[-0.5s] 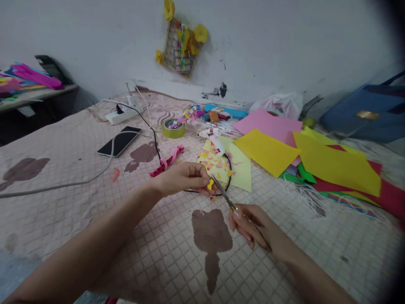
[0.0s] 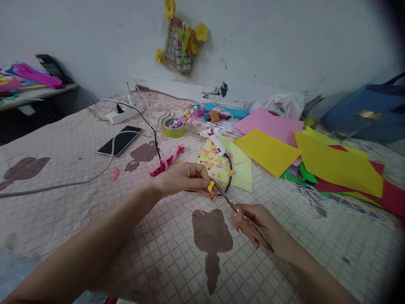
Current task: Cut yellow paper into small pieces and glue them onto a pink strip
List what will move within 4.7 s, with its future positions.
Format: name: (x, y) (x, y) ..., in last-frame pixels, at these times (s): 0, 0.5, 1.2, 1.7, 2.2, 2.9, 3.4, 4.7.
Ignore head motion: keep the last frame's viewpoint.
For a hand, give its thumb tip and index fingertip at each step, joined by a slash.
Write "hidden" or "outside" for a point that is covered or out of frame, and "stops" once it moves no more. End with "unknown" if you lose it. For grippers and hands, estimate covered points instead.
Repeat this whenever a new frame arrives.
gold-handled scissors: (235, 209) (235, 209) (234, 199) (243, 194) (237, 199) (235, 205) stops
small yellow paper piece: (211, 186) (211, 186) (218, 211) (224, 202) (219, 182) (216, 179) stops
left hand: (212, 186)/(209, 186) (213, 185)/(209, 186) (224, 209)/(218, 211) (229, 201)/(224, 202) (223, 184)/(218, 187) (221, 180)/(215, 183) stops
right hand: (231, 211)/(239, 232) (230, 214)/(240, 232) (222, 210)/(221, 212) (228, 199)/(229, 204) (233, 200)/(231, 218) (231, 205)/(233, 224) (229, 206)/(236, 224) (229, 209)/(238, 228)

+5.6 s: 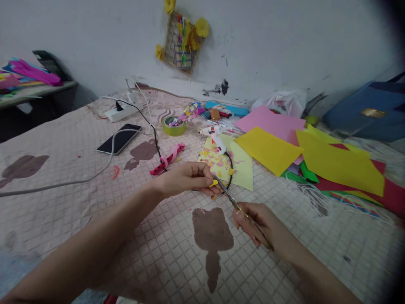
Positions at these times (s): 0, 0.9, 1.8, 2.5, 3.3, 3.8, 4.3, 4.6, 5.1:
gold-handled scissors: (237, 206) (239, 208) (248, 189) (244, 191) (245, 193) (236, 199) (233, 201) stops
small yellow paper piece: (215, 182) (214, 185) (226, 191) (230, 198) (227, 199) (219, 177) stops
left hand: (217, 183)/(212, 183) (216, 186)/(211, 185) (230, 192)/(223, 195) (231, 201)/(233, 196) (231, 203)/(225, 203) (222, 180)/(219, 183) (222, 178)/(217, 180) stops
right hand: (233, 212)/(242, 231) (233, 216)/(251, 232) (232, 194)/(228, 198) (234, 197)/(245, 210) (230, 200)/(232, 205) (231, 201)/(230, 217) (227, 203)/(233, 221) stops

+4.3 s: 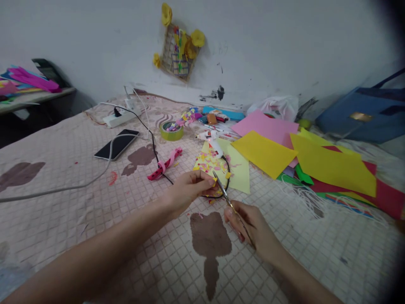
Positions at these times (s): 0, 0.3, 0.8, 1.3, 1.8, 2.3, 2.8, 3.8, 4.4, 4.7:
gold-handled scissors: (230, 205) (231, 206) (231, 206) (233, 208) (233, 208) (233, 209) (233, 209) (258, 183) (257, 184) (257, 179)
small yellow paper piece: (215, 179) (215, 179) (214, 180) (213, 183) (213, 185) (212, 186) (212, 186) (212, 181) (203, 166) (203, 167)
left hand: (218, 182)/(214, 184) (218, 181)/(213, 183) (218, 182)/(214, 184) (218, 186)/(212, 187) (217, 187)/(211, 187) (216, 189)/(210, 187) (216, 188)/(209, 187) (215, 182)/(210, 183) (201, 169)/(203, 170) (202, 169)/(201, 169)
right hand: (224, 207)/(230, 225) (225, 207)/(232, 225) (224, 207)/(232, 225) (226, 211)/(238, 228) (228, 212)/(233, 231) (228, 214)/(239, 233) (227, 214)/(239, 233) (260, 190)/(265, 192) (261, 192)/(262, 189) (265, 184)/(262, 179)

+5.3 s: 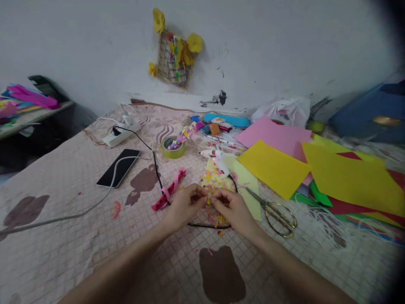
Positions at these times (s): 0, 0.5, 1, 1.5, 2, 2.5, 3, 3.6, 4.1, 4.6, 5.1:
pink strip with ribbon: (169, 191) (169, 191) (169, 191) (169, 191) (169, 191) (169, 191) (175, 182) (172, 199) (169, 210) (168, 210) (173, 201)
left hand: (208, 200)/(208, 198) (213, 207)/(211, 201) (209, 197)/(208, 200) (208, 201)/(208, 204) (201, 193)/(201, 196) (168, 182)/(169, 179) (175, 188)/(175, 176) (172, 207)/(173, 189) (170, 197)/(166, 180) (171, 190)/(173, 182) (179, 201)/(177, 186)
right hand: (212, 200)/(213, 205) (211, 198)/(215, 207) (213, 200)/(214, 205) (212, 203)/(214, 208) (226, 197)/(225, 200) (225, 212)/(222, 216) (221, 228)/(215, 229) (221, 228)/(214, 228) (218, 231)/(211, 229) (225, 220)/(217, 219) (215, 217)/(206, 217)

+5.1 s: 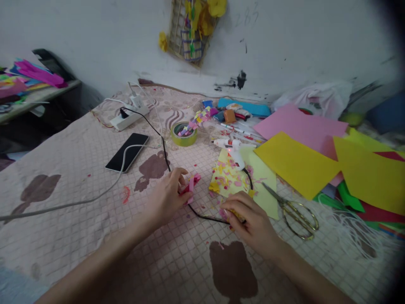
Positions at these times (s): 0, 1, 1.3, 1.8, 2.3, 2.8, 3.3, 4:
small yellow paper piece: (215, 187) (215, 187) (215, 187) (214, 186) (210, 171) (207, 154) (203, 145) (206, 146)
pink strip with ribbon: (184, 192) (185, 195) (179, 201) stops
white hot glue gun: (232, 149) (232, 149) (232, 149) (232, 149) (232, 149) (232, 147) (245, 153) (244, 159)
left hand: (189, 192)/(188, 176) (185, 193)/(191, 182) (188, 181)/(190, 174) (207, 188)/(212, 184) (214, 187)/(216, 190) (204, 154)/(202, 158) (203, 145)/(200, 150) (205, 147)/(203, 152)
right hand: (229, 212)/(221, 211) (226, 192)/(218, 190) (223, 191)/(216, 191) (222, 190)/(216, 190) (224, 189)/(218, 190) (230, 157)/(235, 157) (241, 167)/(244, 174) (237, 169)/(238, 174)

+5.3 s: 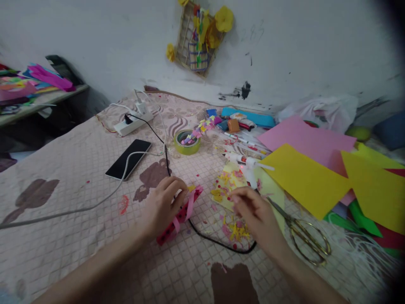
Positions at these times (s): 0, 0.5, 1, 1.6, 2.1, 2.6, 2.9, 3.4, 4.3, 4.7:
pink strip with ribbon: (181, 216) (183, 215) (183, 214) (187, 211) (189, 209) (188, 209) (189, 209) (186, 210) (193, 203) (195, 205)
left hand: (186, 191)/(189, 193) (188, 201)/(191, 202) (188, 199)/(189, 200) (190, 201)/(189, 205) (188, 200)/(190, 205) (190, 201)/(189, 204) (190, 201)/(191, 206) (187, 200)/(188, 197) (201, 200)/(205, 199) (205, 201)/(207, 201)
right hand: (235, 198)/(232, 200) (199, 218)/(191, 207) (197, 219)/(188, 207) (197, 219)/(189, 207) (199, 218)/(192, 207) (200, 206)/(197, 203) (201, 206)/(197, 202) (232, 204)/(224, 201) (225, 202)/(222, 200) (223, 202)/(220, 200)

